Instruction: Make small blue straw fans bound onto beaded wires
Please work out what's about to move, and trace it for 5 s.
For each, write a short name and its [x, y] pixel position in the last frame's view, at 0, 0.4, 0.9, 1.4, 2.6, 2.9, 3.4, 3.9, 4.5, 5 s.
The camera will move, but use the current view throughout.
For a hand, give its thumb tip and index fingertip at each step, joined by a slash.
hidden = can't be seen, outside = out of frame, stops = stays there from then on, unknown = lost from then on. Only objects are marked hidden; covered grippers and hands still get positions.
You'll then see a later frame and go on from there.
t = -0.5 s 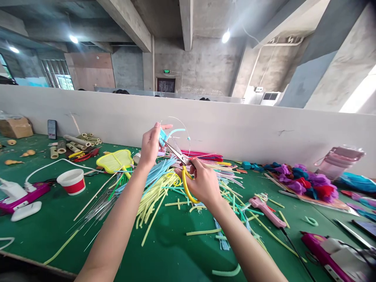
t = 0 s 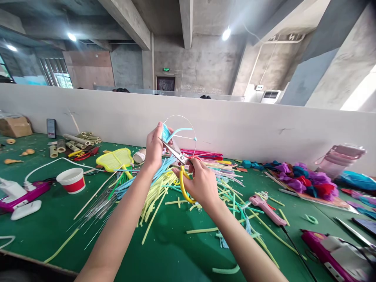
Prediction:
scissors with red and yellow handles: [184, 164] [179, 167] [180, 167] [178, 169] [194, 163] [202, 155] [201, 151] [202, 152] [207, 150] [207, 146]
small blue fan on beaded wire: [167, 136] [161, 134] [162, 135] [162, 134] [163, 130] [157, 129] [173, 129] [177, 131] [178, 133] [178, 135]
left hand: [160, 120]/[171, 132] [152, 120]/[161, 136] [153, 121]/[160, 135] [154, 122]/[162, 135] [157, 117]/[166, 129] [151, 114]/[162, 127] [175, 128]/[175, 128] [176, 131]/[169, 139] [178, 132]/[172, 138] [182, 133]/[174, 141]
right hand: [178, 168]/[186, 165] [171, 172]/[181, 169] [170, 173]/[181, 171] [170, 172]/[181, 178] [181, 164]/[189, 170] [190, 160]/[201, 152] [197, 156]/[207, 155] [198, 156]/[209, 155] [198, 155]/[213, 154] [206, 152]/[216, 149]

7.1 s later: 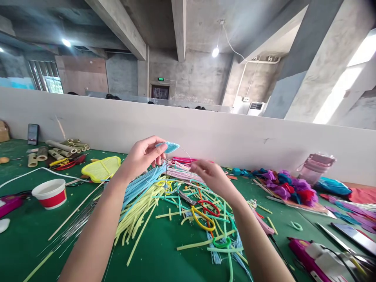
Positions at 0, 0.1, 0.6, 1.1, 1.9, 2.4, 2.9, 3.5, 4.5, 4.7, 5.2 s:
small blue fan on beaded wire: [170, 150] [173, 153] [186, 153] [184, 153] [172, 166] [169, 170] [169, 172] [172, 169] [180, 172] [180, 174] [180, 182]
left hand: [169, 148]/[169, 149] [172, 151]/[172, 151] [176, 145]/[176, 150] [174, 146]/[175, 149] [168, 156]/[165, 161] [164, 160]/[162, 164] [166, 162]/[162, 167] [166, 161]/[162, 166] [180, 168]/[177, 173] [179, 170]/[174, 178] [179, 177]/[171, 182]
right hand: [192, 168]/[189, 172] [195, 156]/[188, 158] [195, 155]/[192, 160] [196, 156]/[190, 160] [178, 171]/[180, 179] [174, 177]/[172, 184] [175, 182]/[176, 187] [172, 177]/[170, 175] [183, 165]/[183, 169] [182, 170]/[181, 172] [184, 175]/[183, 178]

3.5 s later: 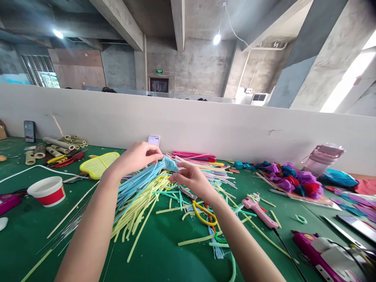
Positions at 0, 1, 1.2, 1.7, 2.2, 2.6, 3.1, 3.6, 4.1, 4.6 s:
small blue fan on beaded wire: [170, 164] [180, 167] [179, 169] [179, 177] [178, 177] [179, 172] [177, 151] [174, 150] [179, 158] [179, 157]
left hand: [164, 156]/[161, 161] [180, 163]/[177, 168] [179, 165]/[173, 173] [179, 172]/[170, 178] [177, 172]/[168, 179] [179, 168]/[169, 175] [176, 156]/[175, 160] [174, 154]/[174, 156] [177, 162]/[173, 169] [179, 161]/[175, 168]
right hand: [171, 172]/[169, 170] [182, 160]/[183, 164] [181, 165]/[181, 167] [184, 170]/[183, 173] [182, 170]/[181, 174] [183, 164]/[181, 168] [190, 163]/[187, 159] [188, 163]/[188, 156] [189, 165]/[189, 155] [189, 156]/[189, 152]

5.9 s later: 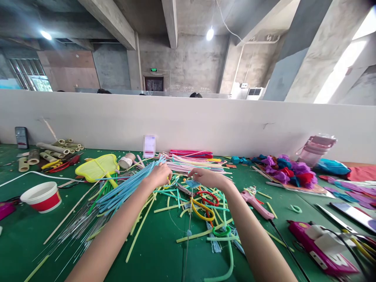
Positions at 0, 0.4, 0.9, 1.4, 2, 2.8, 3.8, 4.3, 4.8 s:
small blue fan on beaded wire: [192, 186] [185, 189] [183, 184] [182, 180] [183, 171] [178, 159] [175, 152] [180, 152] [182, 150]
left hand: [168, 183]/[169, 181] [163, 174]/[164, 177] [177, 181]/[175, 181] [178, 177]/[173, 174] [180, 177]/[175, 175] [177, 162]/[172, 163] [172, 155]/[172, 154] [172, 159]/[174, 156] [174, 156]/[172, 158]
right hand: [195, 179]/[187, 179] [189, 182]/[183, 180] [184, 174]/[182, 173] [185, 179]/[182, 171] [187, 166]/[184, 161] [186, 162]/[186, 164] [195, 157]/[191, 158] [184, 158]/[182, 159] [186, 154]/[186, 156]

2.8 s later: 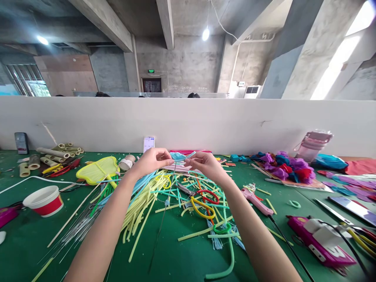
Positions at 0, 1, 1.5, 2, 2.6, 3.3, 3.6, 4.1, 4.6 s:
small blue fan on beaded wire: [177, 159] [174, 152] [179, 152] [181, 150] [180, 150] [182, 156] [181, 159] [180, 163] [180, 164]
left hand: [176, 162]/[171, 163] [171, 155]/[171, 154] [172, 159]/[173, 156] [173, 156]/[171, 158] [171, 158]/[171, 161] [177, 154]/[179, 154] [180, 159]/[181, 160] [180, 164]/[181, 165] [180, 165]/[177, 167]
right hand: [185, 161]/[185, 163] [193, 157]/[190, 157] [183, 158]/[181, 159] [185, 153]/[185, 156] [183, 154]/[184, 155] [182, 156]/[183, 159] [181, 158]/[181, 160] [181, 164]/[179, 164] [182, 165]/[180, 168]

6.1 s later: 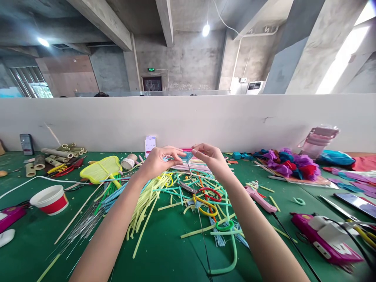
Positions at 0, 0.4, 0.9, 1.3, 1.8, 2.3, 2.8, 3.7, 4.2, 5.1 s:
small blue fan on beaded wire: [187, 159] [188, 151] [184, 145] [178, 146] [178, 146] [179, 146] [179, 147] [182, 147] [182, 146] [191, 143]
left hand: [184, 162]/[181, 164] [180, 158]/[177, 162] [180, 153]/[172, 146] [184, 150]/[179, 142] [187, 154]/[180, 143] [186, 151]/[183, 143] [188, 152]/[187, 142] [192, 150]/[190, 140] [195, 146]/[193, 143] [188, 155]/[185, 139]
right hand: [192, 150]/[193, 154] [199, 145]/[200, 148] [196, 143]/[197, 147] [189, 145]/[193, 140] [189, 151]/[190, 157] [189, 148]/[190, 149] [191, 146]/[190, 143] [199, 140]/[193, 153] [201, 141]/[197, 153] [202, 138]/[203, 144]

